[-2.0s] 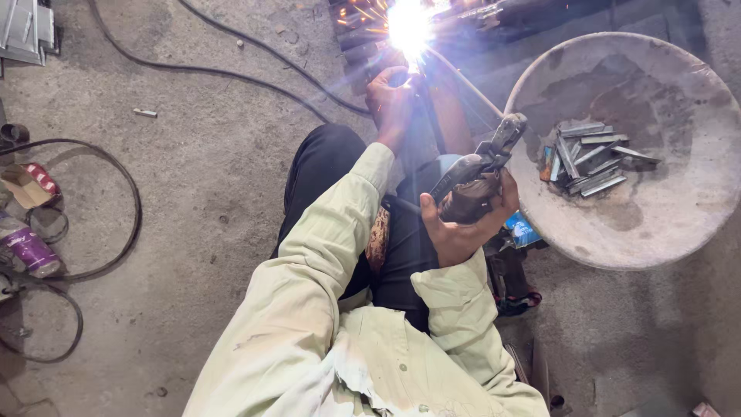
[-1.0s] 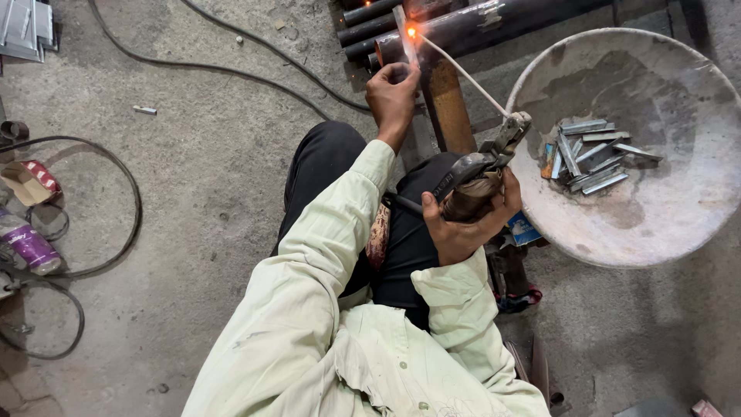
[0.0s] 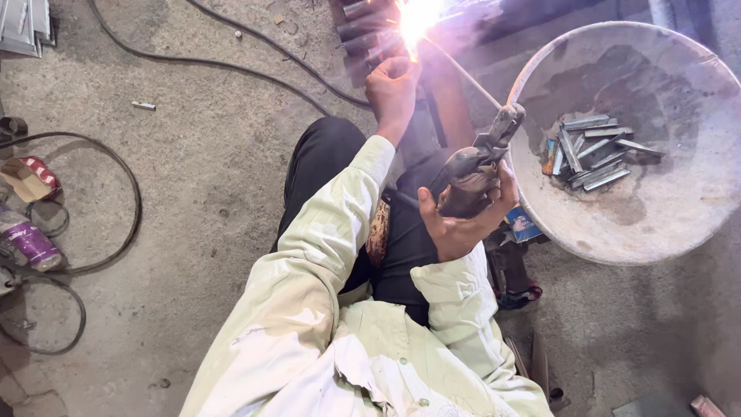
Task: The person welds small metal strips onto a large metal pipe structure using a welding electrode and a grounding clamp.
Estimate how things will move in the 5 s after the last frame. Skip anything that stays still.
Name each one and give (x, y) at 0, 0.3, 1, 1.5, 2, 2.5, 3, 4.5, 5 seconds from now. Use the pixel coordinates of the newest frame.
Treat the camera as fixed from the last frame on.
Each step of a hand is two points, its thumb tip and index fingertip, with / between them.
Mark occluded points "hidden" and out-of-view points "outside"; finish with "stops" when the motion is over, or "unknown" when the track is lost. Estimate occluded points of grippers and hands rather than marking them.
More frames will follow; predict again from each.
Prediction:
welding electrode holder with rod: (476, 169) (477, 171) (477, 169) (475, 172) (479, 170) (478, 168) (493, 173) (386, 186) (390, 183)
left hand: (416, 59)/(413, 66) (412, 58)/(408, 65) (413, 61)/(412, 67) (415, 59)/(412, 64) (417, 54)/(415, 62) (415, 54)/(414, 60) (418, 46)/(416, 56) (254, 36)/(279, 39) (256, 32)/(283, 35)
right hand: (425, 191)/(503, 169) (425, 193)/(504, 172) (425, 192)/(504, 167) (428, 189)/(509, 168) (430, 189)/(509, 169) (428, 188)/(507, 167) (435, 187)/(524, 170) (370, 201)/(380, 184) (373, 200)/(395, 175)

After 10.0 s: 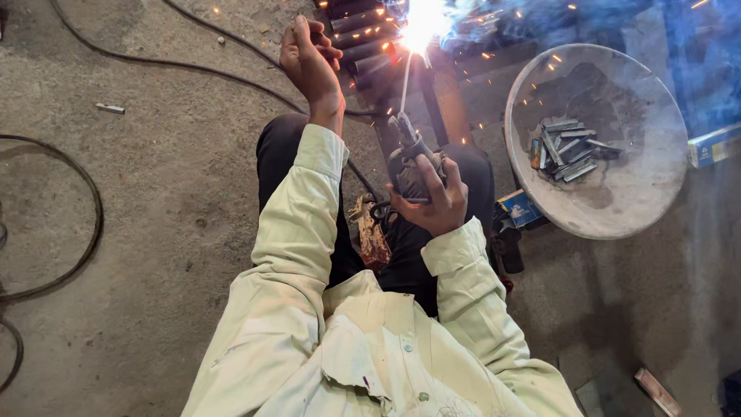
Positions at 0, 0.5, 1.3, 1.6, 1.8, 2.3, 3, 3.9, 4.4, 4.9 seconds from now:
welding electrode holder with rod: (412, 166) (413, 169) (417, 168) (414, 166) (412, 179) (580, 259) (638, 311) (577, 291) (537, 284) (536, 290)
small metal strip: hidden hidden hidden hidden hidden hidden hidden (399, 101) (378, 76) (364, 94)
left hand: (295, 18)/(319, 30) (297, 21)/(321, 32) (304, 24)/(326, 35) (300, 17)/(322, 30) (297, 18)/(319, 31) (432, 87)/(433, 98) (585, 176)/(582, 174) (385, 117)/(379, 100) (374, 101)/(370, 91) (379, 104)/(377, 109)
right hand: (391, 184)/(422, 157) (392, 189)/(420, 163) (396, 186)/(423, 163) (388, 187)/(420, 160) (393, 187)/(424, 165) (619, 284)/(602, 233) (669, 343)/(646, 304) (609, 316)/(587, 270) (571, 305)/(550, 261) (564, 314)/(545, 269)

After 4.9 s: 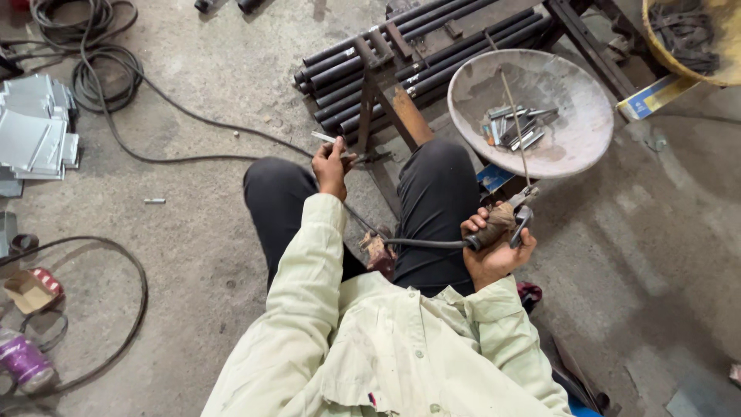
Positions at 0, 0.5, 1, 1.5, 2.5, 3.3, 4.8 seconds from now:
welding electrode holder with rod: (499, 224) (495, 220) (483, 212) (481, 213) (483, 218) (475, 146) (446, 128)
small metal strip: (325, 138) (337, 149) (344, 135) (352, 120) (383, 132) (399, 101) (377, 111)
left hand: (338, 141)/(340, 146) (345, 146)/(345, 152) (369, 133)/(369, 137) (363, 130)/(359, 130) (382, 147)/(385, 149) (402, 119)/(405, 121) (382, 123)/(386, 125)
right hand: (528, 232)/(501, 205) (527, 230)/(497, 204) (512, 221)/(482, 197) (511, 220)/(480, 199) (512, 225)/(482, 204) (470, 163)/(482, 136) (418, 154)/(463, 117)

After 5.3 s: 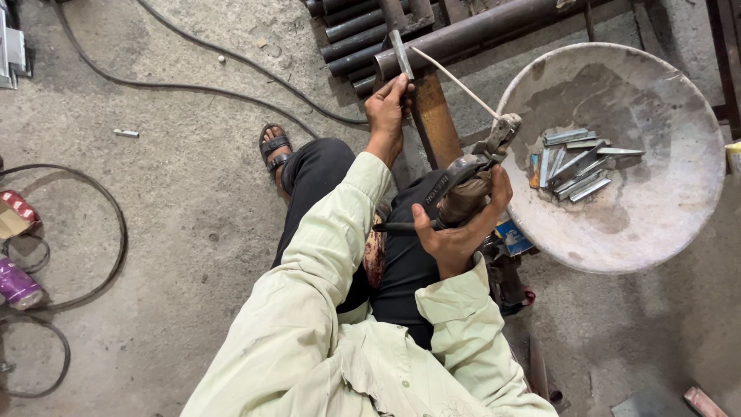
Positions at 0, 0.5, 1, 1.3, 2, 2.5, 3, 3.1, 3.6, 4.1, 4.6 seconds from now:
welding electrode holder with rod: (470, 180) (471, 177) (472, 175) (470, 176) (467, 179) (466, 177) (499, 175) (501, 172) (476, 175) stops
right hand: (419, 205)/(501, 170) (417, 205)/(500, 170) (420, 207)/(502, 171) (418, 207)/(498, 171) (415, 209)/(492, 171) (414, 207)/(493, 169) (471, 190)/(533, 161) (466, 193)/(535, 164) (420, 205)/(506, 168) stops

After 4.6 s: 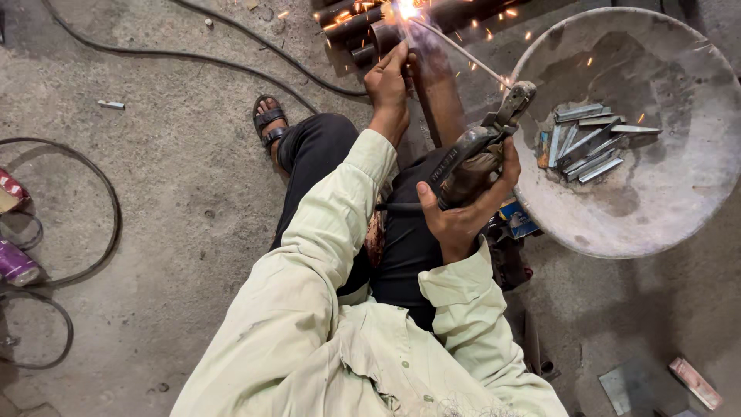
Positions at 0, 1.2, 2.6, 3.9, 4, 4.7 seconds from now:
welding electrode holder with rod: (480, 152) (485, 149) (483, 150) (478, 147) (486, 151) (468, 166)
small metal strip: (405, 27) (405, 20) (407, 23) hidden hidden (443, 46)
left hand: (402, 46)/(409, 45) (405, 42)/(411, 40) (407, 43)/(412, 42) (308, 21)/(321, 31) (303, 20)/(315, 28) (266, 33)/(287, 35)
right hand: (421, 184)/(513, 144) (427, 181)/(519, 144) (424, 182)/(514, 144) (423, 178)/(513, 138) (424, 179)/(518, 141) (417, 204)/(485, 169)

